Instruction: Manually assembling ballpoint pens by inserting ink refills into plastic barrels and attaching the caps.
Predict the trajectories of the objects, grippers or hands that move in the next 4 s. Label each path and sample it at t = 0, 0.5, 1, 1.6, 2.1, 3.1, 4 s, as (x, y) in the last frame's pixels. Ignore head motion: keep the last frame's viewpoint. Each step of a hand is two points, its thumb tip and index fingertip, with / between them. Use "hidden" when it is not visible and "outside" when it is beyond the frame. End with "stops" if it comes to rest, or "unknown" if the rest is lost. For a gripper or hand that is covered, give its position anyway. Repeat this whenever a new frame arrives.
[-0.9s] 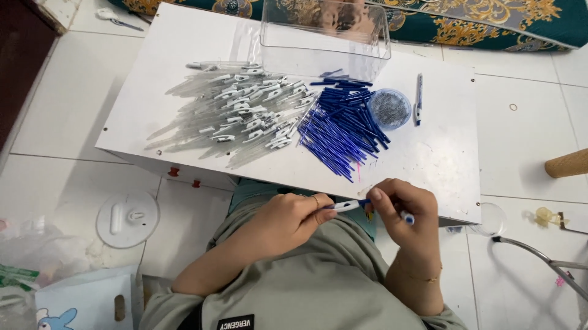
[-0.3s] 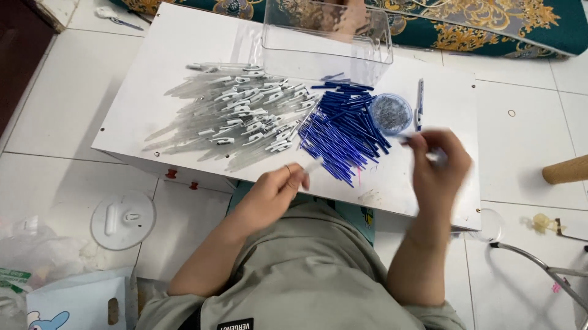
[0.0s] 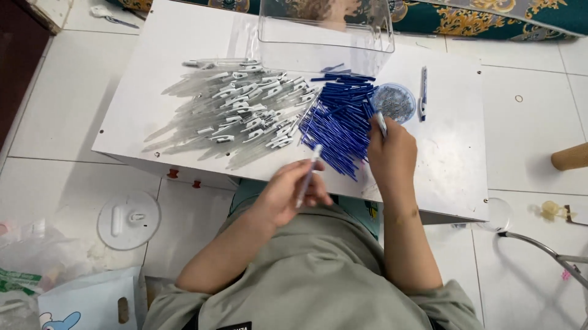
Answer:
clear pen barrel with white clip: (309, 176) (349, 166) (387, 108) (379, 107) (368, 111) (201, 107) hidden
pen with white clip and blue top: (383, 130) (383, 146) (443, 100) (446, 91) (436, 92) (417, 92) (350, 156)
thin blue ink refill: hidden (368, 136) (426, 80) (437, 83) (429, 85) hidden hidden
dark blue plastic tube: (404, 146) (394, 155) (385, 163) (385, 163) (385, 163) (385, 163) hidden
left hand: (310, 160)/(322, 166) (357, 150)/(364, 159) (401, 98)/(404, 112) (391, 100)/(394, 111) (380, 102)/(383, 115) (214, 105)/(214, 95) (220, 102)/(220, 95)
right hand: (375, 119)/(371, 129) (365, 127)/(351, 138) (431, 70)/(420, 79) (432, 78)/(428, 82) (424, 79)/(419, 84) (378, 97)/(379, 97) (349, 150)/(324, 136)

